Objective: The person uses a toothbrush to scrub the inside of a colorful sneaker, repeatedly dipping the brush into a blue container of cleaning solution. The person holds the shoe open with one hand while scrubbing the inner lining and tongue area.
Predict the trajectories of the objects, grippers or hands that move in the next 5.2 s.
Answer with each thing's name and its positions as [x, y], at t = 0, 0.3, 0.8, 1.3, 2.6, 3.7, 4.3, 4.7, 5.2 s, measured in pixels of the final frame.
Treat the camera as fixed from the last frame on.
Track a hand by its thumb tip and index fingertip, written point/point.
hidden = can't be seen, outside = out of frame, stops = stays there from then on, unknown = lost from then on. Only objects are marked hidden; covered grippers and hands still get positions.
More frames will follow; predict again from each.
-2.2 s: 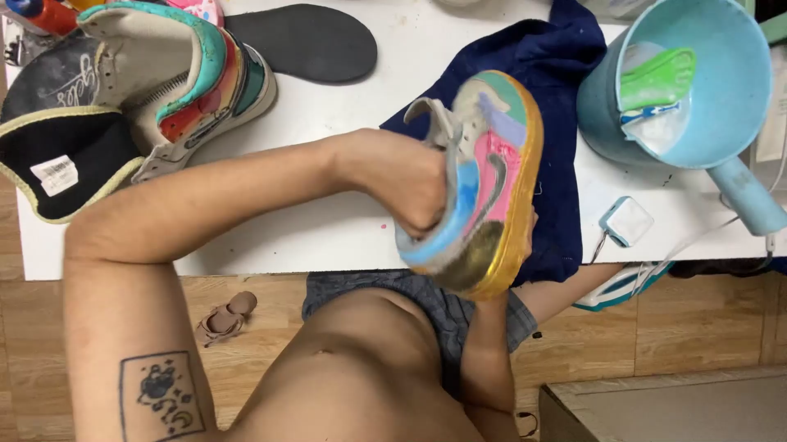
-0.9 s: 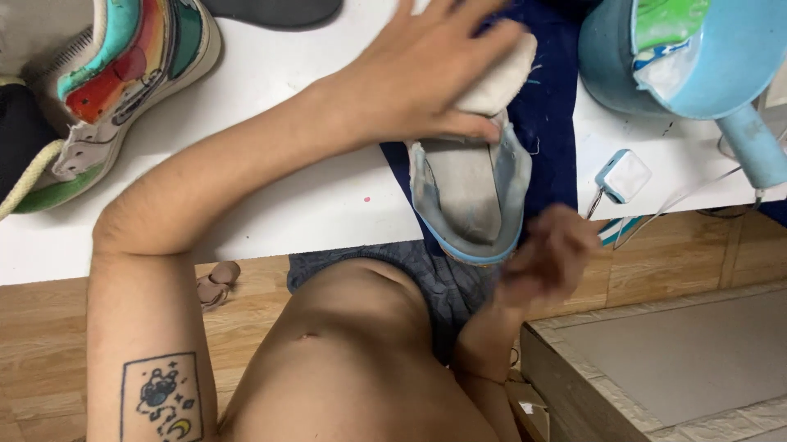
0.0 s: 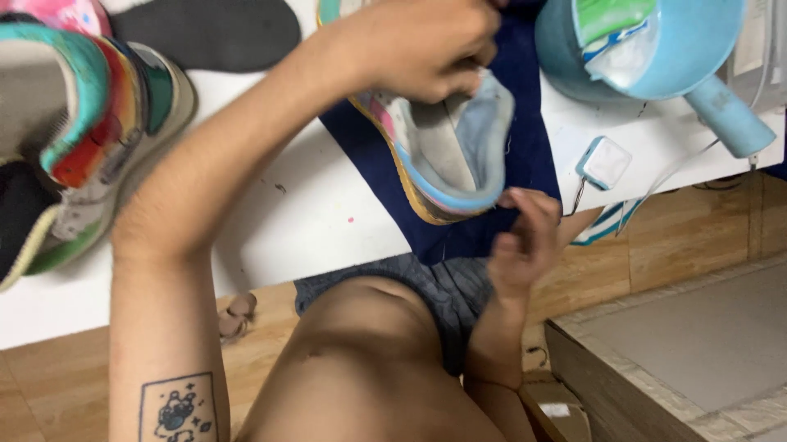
pastel multicolored sneaker with gold sole: [424, 117] [415, 113] [413, 121] [400, 137] [432, 140] [394, 78] [383, 77] [384, 80] [360, 122]
blue and white toothbrush: [617, 41] [617, 41] [617, 41] [624, 59] [685, 100] [675, 96] [728, 88] [700, 123] [692, 120]
left hand: [472, 89]/[453, 71] [462, 93]/[459, 87] [445, 129]/[449, 117] [439, 142]/[434, 132] [485, 133]/[491, 102] [350, 96]/[352, 105] [339, 72]/outside [413, 65]/[426, 4] [430, 116]/[425, 111]
right hand: [509, 240]/[516, 192] [681, 156]/[696, 139] [561, 96]/[600, 48] [619, 72]/[626, 69] [684, 89]/[687, 91] [660, 78]/[663, 88] [741, 73]/[731, 72] [700, 110]/[700, 113] [720, 122]/[716, 119]

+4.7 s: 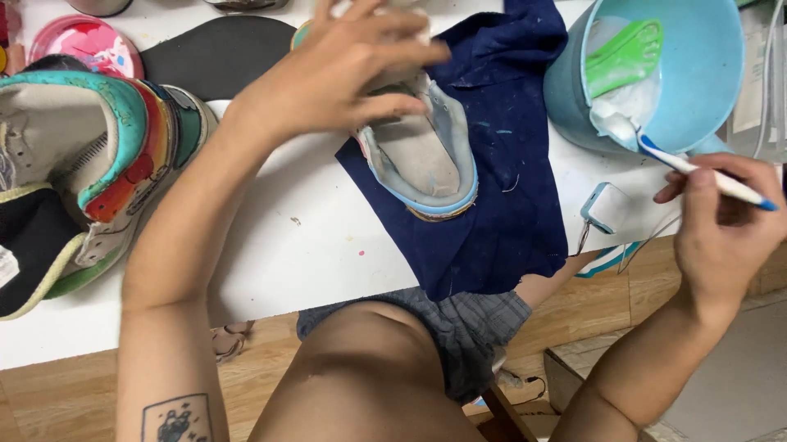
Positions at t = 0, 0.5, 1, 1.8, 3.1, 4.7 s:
pastel multicolored sneaker with gold sole: [400, 125] [373, 160] [382, 171] stops
blue and white toothbrush: [701, 173] [691, 168] [679, 207] [527, 179] [559, 151] [531, 214]
left hand: [427, 112]/[442, 57] [440, 157]/[436, 152] [449, 145]/[444, 167] [463, 154]/[448, 161] [457, 151]/[433, 153] [459, 152]/[440, 156]
right hand: [701, 163]/[702, 166] [721, 176]/[717, 172] [761, 241]/[729, 224] [547, 173]/[532, 175] [601, 137]/[563, 144] [608, 194]/[575, 199]

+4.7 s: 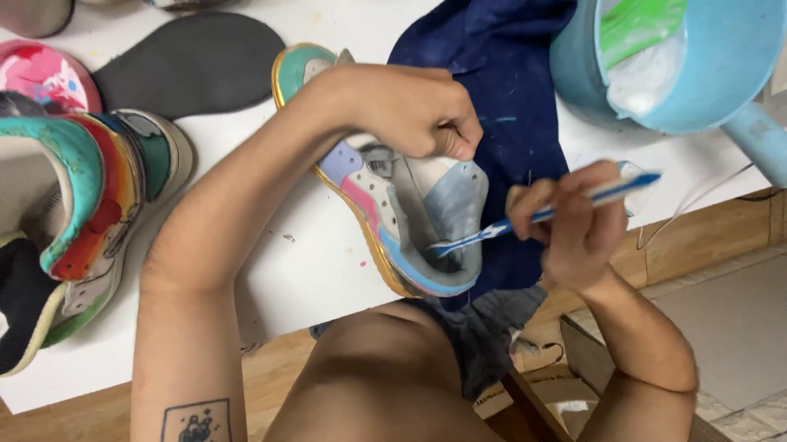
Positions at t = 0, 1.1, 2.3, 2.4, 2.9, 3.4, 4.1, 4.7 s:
blue and white toothbrush: [547, 214] [573, 195] [538, 208] [588, 194] [606, 185] [603, 175] [572, 182] [612, 151]
left hand: [461, 147]/[439, 154] [466, 155]/[434, 156] [466, 161]/[454, 166] [466, 158]/[452, 165] [466, 159]/[452, 167] [470, 160]/[428, 150] [466, 157]/[445, 161] [457, 149]/[437, 155]
right hand: [637, 189]/[598, 196] [648, 194]/[656, 169] [635, 190]/[624, 175] [658, 191]/[639, 177] [655, 191]/[642, 180] [643, 182]/[619, 182] [605, 175]/[581, 184] [664, 146]/[635, 137]

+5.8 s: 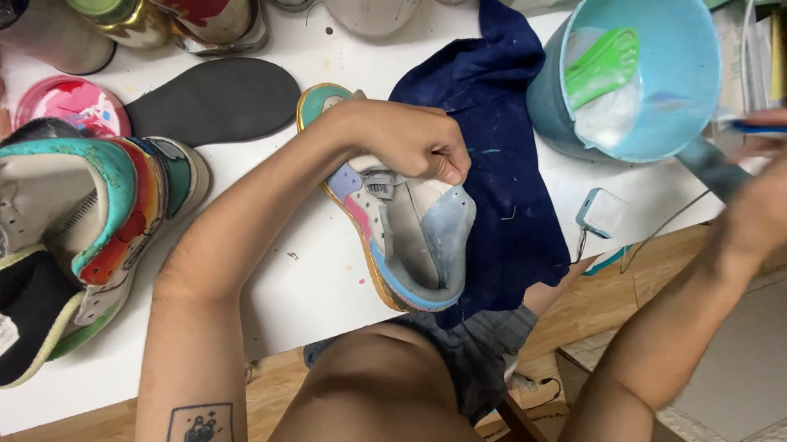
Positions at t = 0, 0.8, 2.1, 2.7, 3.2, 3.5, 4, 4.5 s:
pastel multicolored sneaker with gold sole: [387, 200] [387, 195] [387, 201] [387, 201] [392, 207] [396, 207] stops
blue and white toothbrush: [744, 125] [722, 143] [562, 183] [534, 221] [526, 244] [552, 255] [546, 264] [566, 271]
left hand: [453, 178]/[423, 179] [453, 174]/[431, 179] [456, 178]/[434, 183] [457, 180]/[435, 187] [462, 186]/[446, 198] [465, 185]/[445, 195] stops
right hand: [785, 118]/[730, 128] [709, 150]/[703, 146] [595, 191]/[563, 188] [619, 220]/[553, 213] [616, 247]/[541, 226] [578, 255]/[564, 247] [586, 276]/[557, 263] [587, 272]/[573, 276]

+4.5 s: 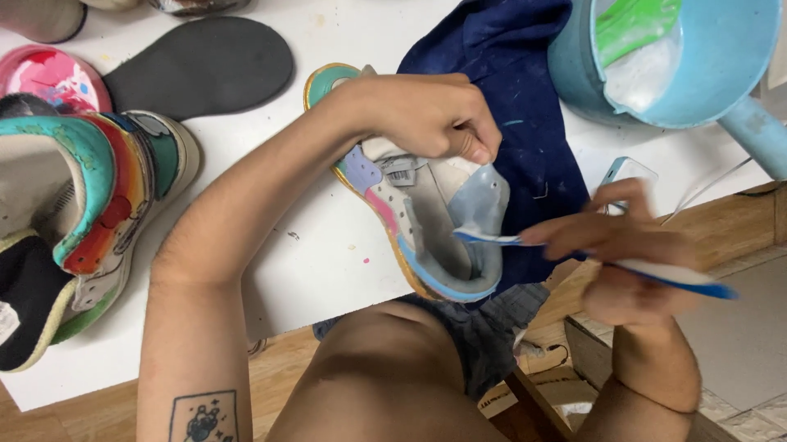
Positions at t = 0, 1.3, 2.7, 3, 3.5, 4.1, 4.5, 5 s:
pastel multicolored sneaker with gold sole: [406, 184] [409, 227] stops
blue and white toothbrush: [590, 255] [543, 296] [508, 228] [476, 208] [450, 195] [445, 199] [493, 178] [461, 205]
left hand: [481, 158]/[460, 166] [449, 201]/[465, 185] [437, 186]/[431, 187] [442, 187]/[434, 187] [425, 184]/[406, 184] [433, 188]/[428, 180] [447, 193]/[418, 187] [443, 193]/[462, 183]
right hand: [615, 257]/[598, 260] [549, 300]/[539, 299] [452, 227]/[466, 217] [508, 205]/[482, 213] [442, 197]/[452, 189] [472, 165]/[457, 184] [496, 191]/[499, 170] [514, 186]/[479, 197]

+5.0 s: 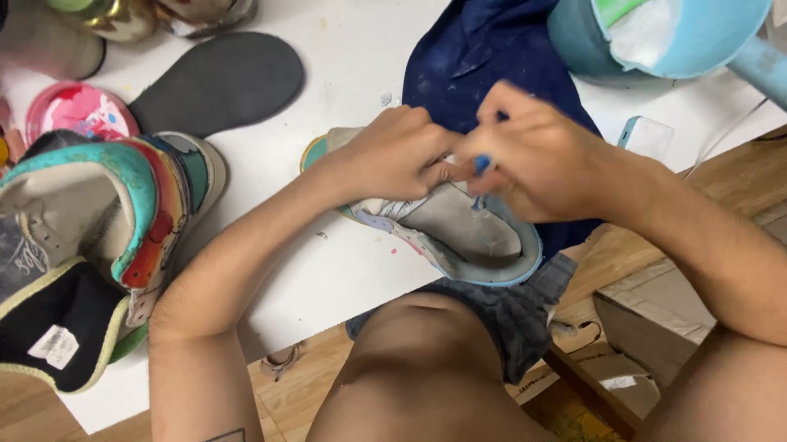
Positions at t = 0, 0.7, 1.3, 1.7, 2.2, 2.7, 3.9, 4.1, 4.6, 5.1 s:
blue and white toothbrush: [480, 179] [589, 159] [585, 193] [608, 154] [635, 142] [665, 140] [604, 159] [616, 157] [634, 152] [657, 148]
left hand: [459, 171]/[477, 159] [466, 173]/[436, 168] [465, 167]/[434, 168] [465, 167]/[430, 170] [466, 166]/[433, 171] [470, 167]/[433, 171] [465, 168]/[436, 175] [465, 168]/[436, 173] [469, 167]/[437, 175] [467, 168]/[429, 172]
right hand: [530, 153]/[498, 168] [636, 140]/[587, 163] [711, 159]/[591, 197] [691, 120]/[651, 141] [692, 118]/[650, 130] [748, 124]/[688, 118] [706, 137]/[653, 135] [722, 135]/[666, 135] [719, 141]/[667, 134] [718, 144]/[679, 127]

